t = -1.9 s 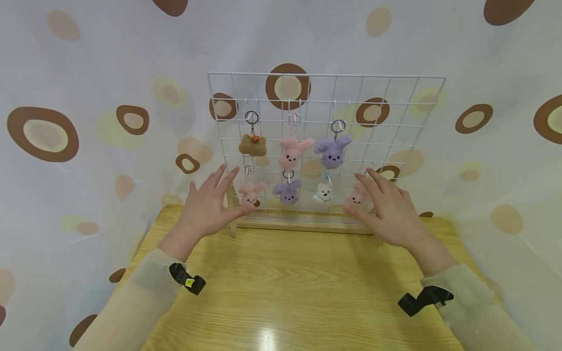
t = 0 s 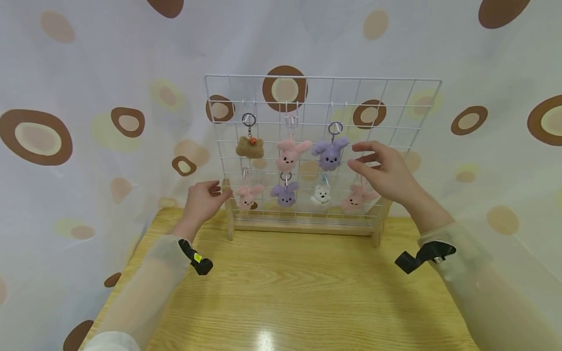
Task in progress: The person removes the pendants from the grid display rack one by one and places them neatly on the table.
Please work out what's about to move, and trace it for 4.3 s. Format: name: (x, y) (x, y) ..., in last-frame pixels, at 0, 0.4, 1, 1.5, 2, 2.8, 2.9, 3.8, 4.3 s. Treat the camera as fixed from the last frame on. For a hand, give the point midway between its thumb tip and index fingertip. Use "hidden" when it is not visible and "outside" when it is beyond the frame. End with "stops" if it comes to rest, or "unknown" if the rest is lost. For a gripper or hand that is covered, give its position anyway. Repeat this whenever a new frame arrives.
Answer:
right hand: (354, 157) (351, 150) (345, 140) (344, 136) (343, 132) (342, 131) (342, 130) (346, 133) (348, 138)

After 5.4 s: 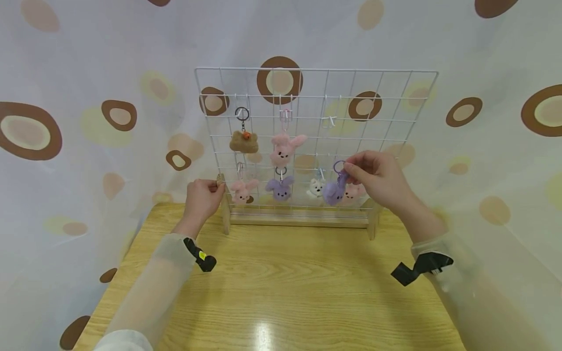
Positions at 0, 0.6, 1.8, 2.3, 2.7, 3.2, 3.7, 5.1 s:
purple plush bunny keychain: (334, 192) (337, 215) (349, 235) (353, 240) (355, 244) (357, 252) (358, 260) (350, 253)
right hand: (348, 168) (351, 194) (363, 216) (367, 222) (369, 226) (370, 233) (371, 241) (365, 233)

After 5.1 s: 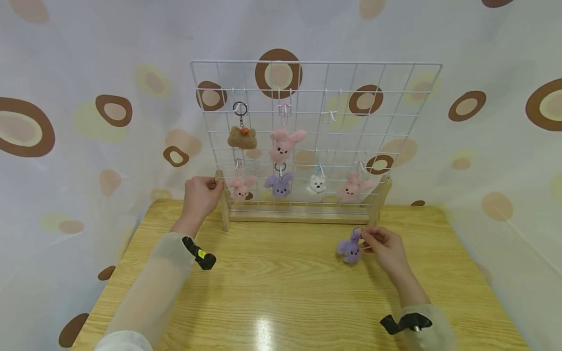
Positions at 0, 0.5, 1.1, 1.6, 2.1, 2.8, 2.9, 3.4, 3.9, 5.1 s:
right hand: (365, 230) (363, 228) (358, 225) (358, 219) (357, 214) (345, 197) (345, 194) (338, 176) (329, 163) (298, 131)

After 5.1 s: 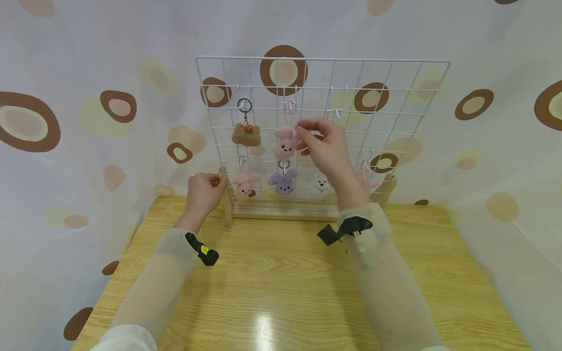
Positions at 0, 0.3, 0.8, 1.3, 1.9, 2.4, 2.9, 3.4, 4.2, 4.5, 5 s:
pink plush bunny keychain: (287, 143) (287, 143) (283, 144) (285, 144) (288, 144) (289, 149) (293, 168) (306, 184) (319, 219) (323, 229) (324, 240)
right hand: (303, 129) (299, 125) (296, 119) (297, 115) (298, 112) (300, 118) (303, 137) (313, 154) (326, 195) (330, 205) (332, 218)

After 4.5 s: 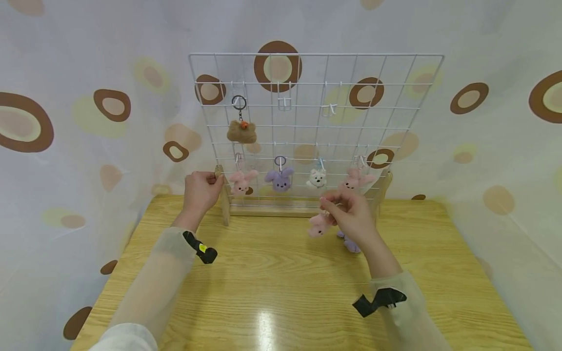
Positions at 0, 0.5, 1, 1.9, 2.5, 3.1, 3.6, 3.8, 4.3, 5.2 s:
pink plush bunny keychain: (321, 225) (321, 236) (324, 247) (323, 247) (320, 243) (314, 241) (312, 241) stops
right hand: (327, 201) (329, 214) (332, 226) (328, 223) (323, 214) (316, 212) (311, 213) (312, 212) (319, 216) (317, 205)

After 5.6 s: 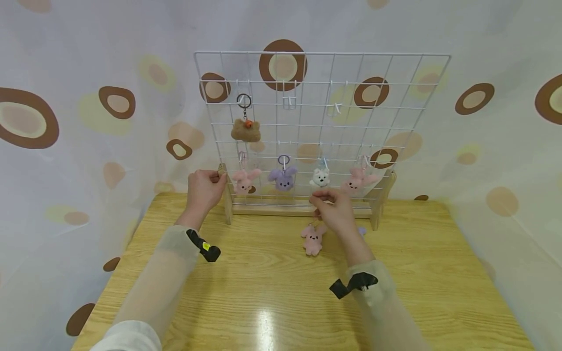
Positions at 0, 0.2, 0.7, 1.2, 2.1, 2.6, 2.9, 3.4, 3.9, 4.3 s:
right hand: (317, 196) (317, 190) (316, 175) (310, 168) (282, 138) (268, 123) (259, 118) (255, 111) (250, 111) (251, 108)

